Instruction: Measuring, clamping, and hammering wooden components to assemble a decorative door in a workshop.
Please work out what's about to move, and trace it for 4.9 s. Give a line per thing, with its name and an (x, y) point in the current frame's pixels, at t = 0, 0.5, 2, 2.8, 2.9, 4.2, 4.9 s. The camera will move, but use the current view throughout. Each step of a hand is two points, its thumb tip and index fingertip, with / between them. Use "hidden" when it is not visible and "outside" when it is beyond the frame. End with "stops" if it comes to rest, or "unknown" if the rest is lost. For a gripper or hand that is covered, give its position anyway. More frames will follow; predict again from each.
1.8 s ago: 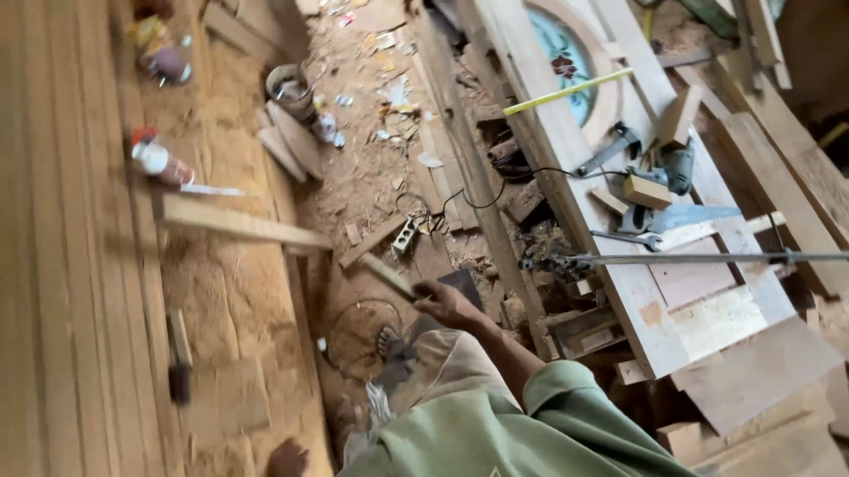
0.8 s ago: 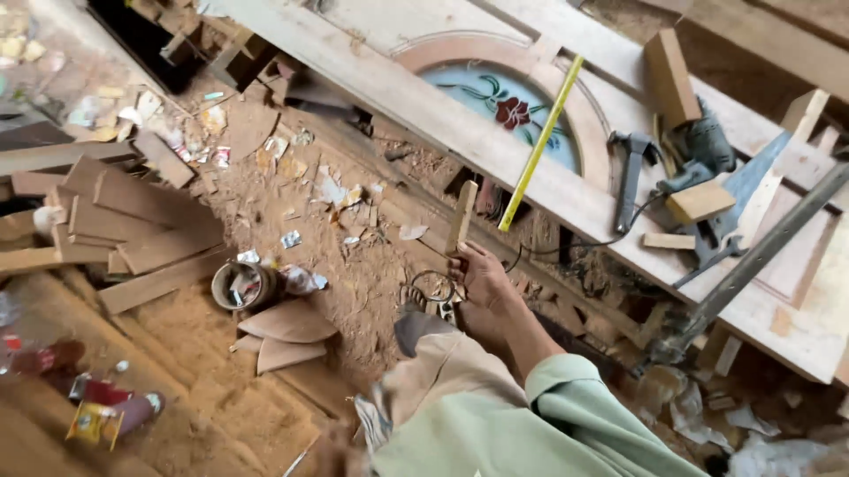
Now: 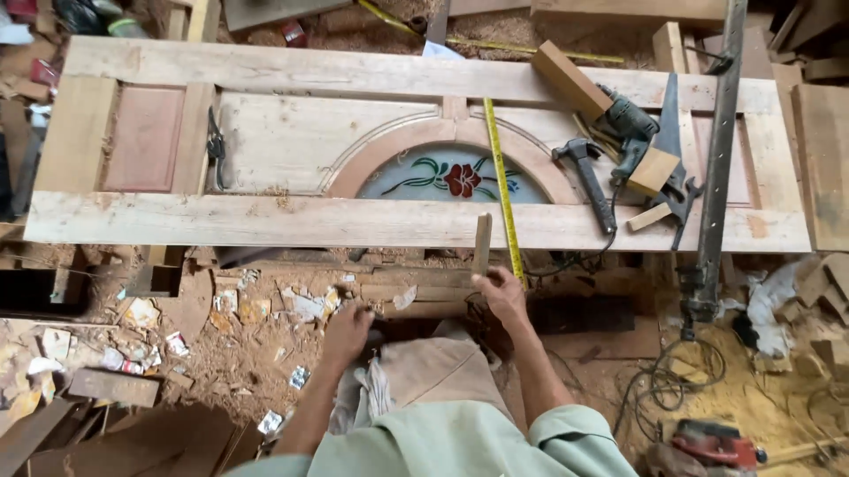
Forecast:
short dark wooden strip: (482, 246) (458, 179) (457, 164) stops
left hand: (373, 312)/(368, 306) (420, 209)/(418, 202) (448, 159)/(445, 153) (454, 198)/(449, 184) (456, 198)/(449, 184) (458, 193)/(451, 178) (458, 189)/(453, 173)
right hand: (473, 276)/(485, 268) (453, 207)/(465, 204) (453, 189)/(467, 184) (458, 184)/(463, 184) (460, 183)/(463, 182) (464, 190)/(464, 183) (464, 191)/(465, 184)

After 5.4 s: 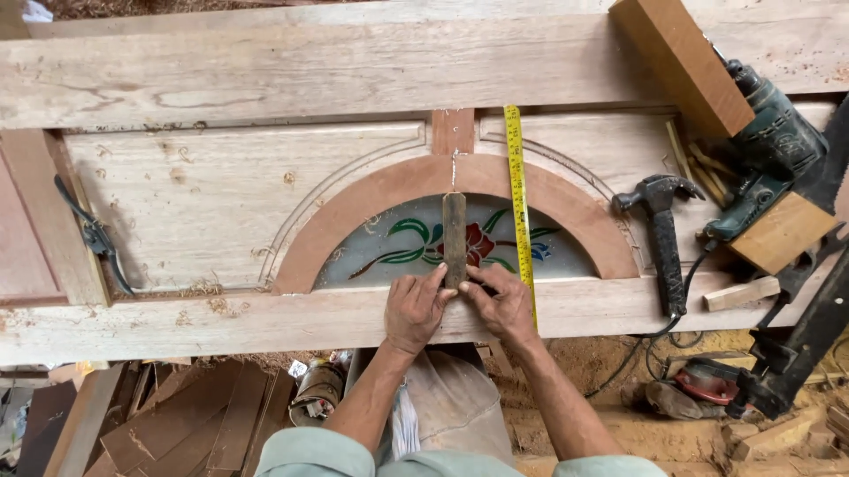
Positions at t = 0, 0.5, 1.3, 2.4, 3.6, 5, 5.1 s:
short dark wooden strip: (455, 240) (454, 235) (455, 240) (453, 241) (473, 216) (469, 208) (467, 208)
left hand: (455, 291)/(446, 263) (454, 286)/(448, 262) (451, 293)/(446, 268) (453, 289)/(448, 268) (490, 214)/(451, 201) (480, 202)/(451, 199) (480, 202)/(450, 200)
right hand: (463, 287)/(467, 271) (461, 281)/(465, 267) (467, 283)/(467, 268) (460, 283)/(468, 267) (472, 250)/(489, 239) (485, 245)/(484, 241) (482, 244)/(482, 241)

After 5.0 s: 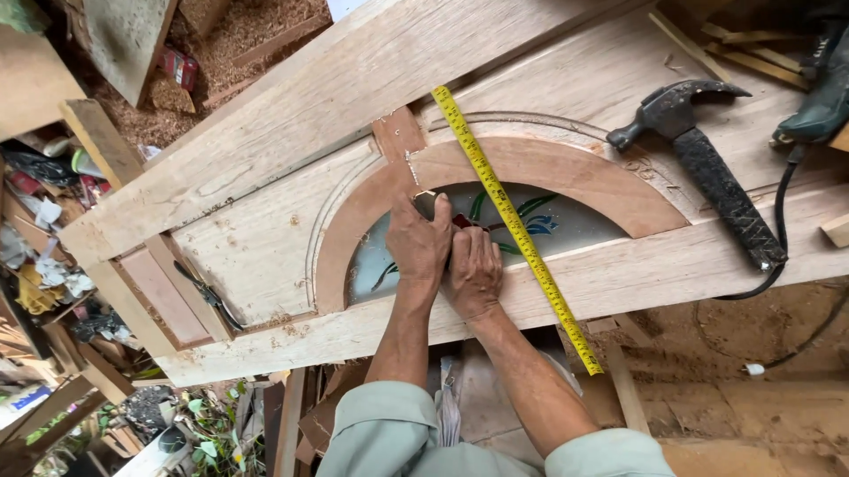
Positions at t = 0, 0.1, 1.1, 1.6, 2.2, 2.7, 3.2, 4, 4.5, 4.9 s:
short dark wooden strip: (430, 209) (428, 210) (427, 207) (437, 241) (431, 244) (435, 223) (433, 221) (434, 219) (434, 250) (434, 248)
left hand: (443, 198)/(416, 204) (444, 198)/(416, 205) (445, 199)/(415, 206) (432, 235)/(418, 225) (451, 288)/(437, 271) (458, 226)/(413, 212) (451, 222)/(418, 217) (451, 224)/(419, 217) (424, 282)/(418, 265) (453, 297)/(432, 273)
right hand: (450, 245)/(454, 238) (449, 244)/(454, 239) (436, 242)/(450, 232) (479, 291)/(483, 280) (452, 289)/(454, 281) (459, 275)/(461, 266) (455, 272)/(464, 279) (456, 274)/(467, 276) (484, 280)/(480, 272) (463, 294)/(464, 277)

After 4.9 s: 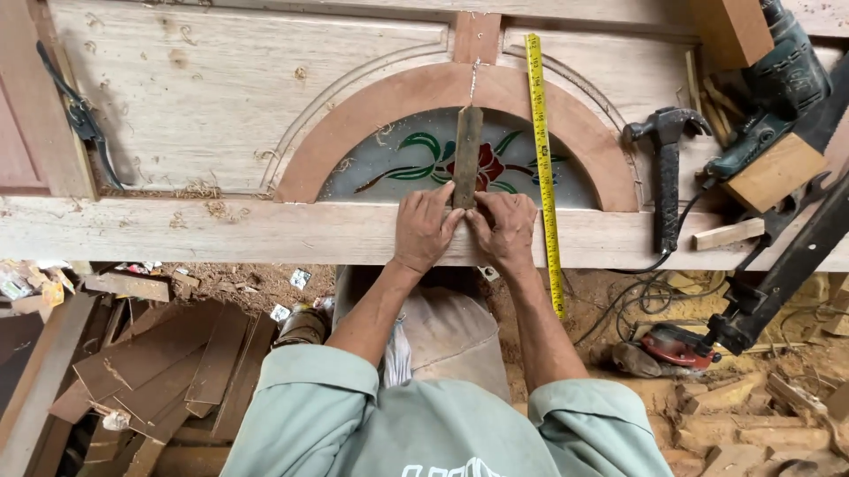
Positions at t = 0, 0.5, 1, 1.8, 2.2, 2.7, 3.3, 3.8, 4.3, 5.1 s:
short dark wooden strip: (467, 158) (465, 151) (457, 146) (456, 144) (466, 153) (470, 159) (472, 142) (471, 144) (468, 150) (464, 160)
left hand: (464, 211)/(453, 182) (458, 212)/(431, 180) (434, 199)/(412, 173) (416, 195)/(411, 167) (452, 201)/(440, 174) (469, 176)/(452, 149) (492, 136)/(461, 106) (488, 133)/(458, 105) (493, 140)/(461, 105) (463, 219)/(447, 199)
right hand: (468, 212)/(475, 197) (450, 187)/(481, 181) (449, 188)/(483, 185) (441, 183)/(477, 182) (475, 201)/(485, 192) (468, 208)/(488, 191) (476, 196)/(482, 206) (472, 189)/(482, 202) (474, 203)/(481, 207) (477, 208)/(473, 202)

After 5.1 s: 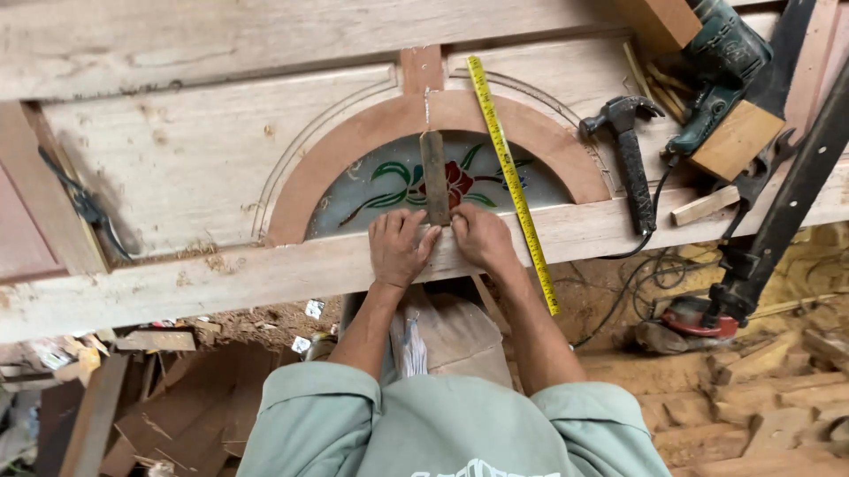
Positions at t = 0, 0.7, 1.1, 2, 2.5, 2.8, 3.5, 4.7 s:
long metal bar clamp: (792, 192) (792, 192) (792, 192) (792, 192) outside outside outside (357, 85)
left hand: (440, 234)/(422, 219) (430, 230)/(418, 236) (432, 232)/(420, 236) (457, 232)/(429, 212) (621, 211)/(621, 191) (617, 206)/(616, 188) (619, 207)/(612, 182) (301, 217)/(262, 204)
right hand: (453, 221)/(450, 216) (423, 211)/(458, 201) (424, 210)/(455, 206) (562, 231)/(565, 236) (810, 147)/(832, 149) (811, 124)/(829, 119) (840, 116)/(841, 112) (415, 186)/(426, 178)

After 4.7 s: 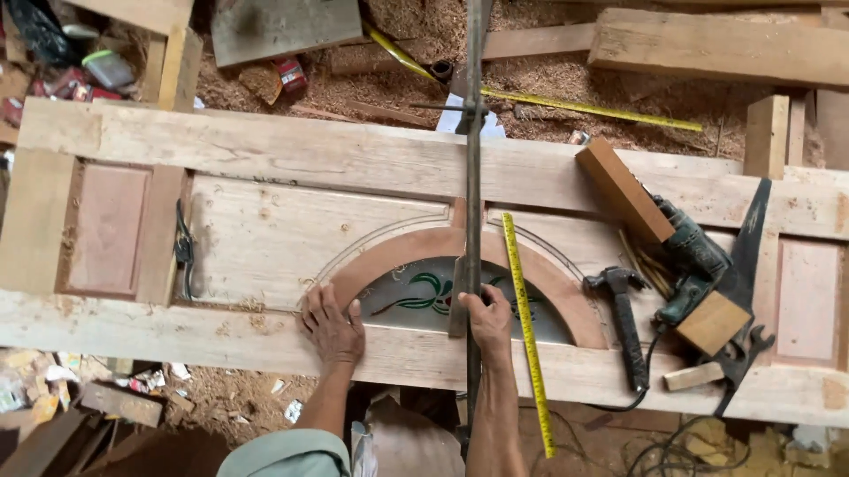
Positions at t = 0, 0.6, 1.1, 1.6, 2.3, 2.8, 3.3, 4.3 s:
long metal bar clamp: (474, 212) (444, 242) (441, 269) (444, 270) (451, 280) (450, 275) (452, 266) (501, 258)
left hand: (356, 300)/(328, 282) (362, 304)/(337, 285) (365, 303)/(340, 285) (368, 303)/(343, 286) (369, 311)/(343, 288) (430, 318)/(415, 288) (463, 281)/(448, 259) (501, 284)/(497, 281)
right hand: (458, 296)/(467, 293) (431, 311)/(441, 301) (404, 412)/(433, 397) (409, 454)/(428, 438) (422, 462)/(447, 439) (451, 476)/(438, 448) (453, 471)/(448, 440) outside/(485, 456)

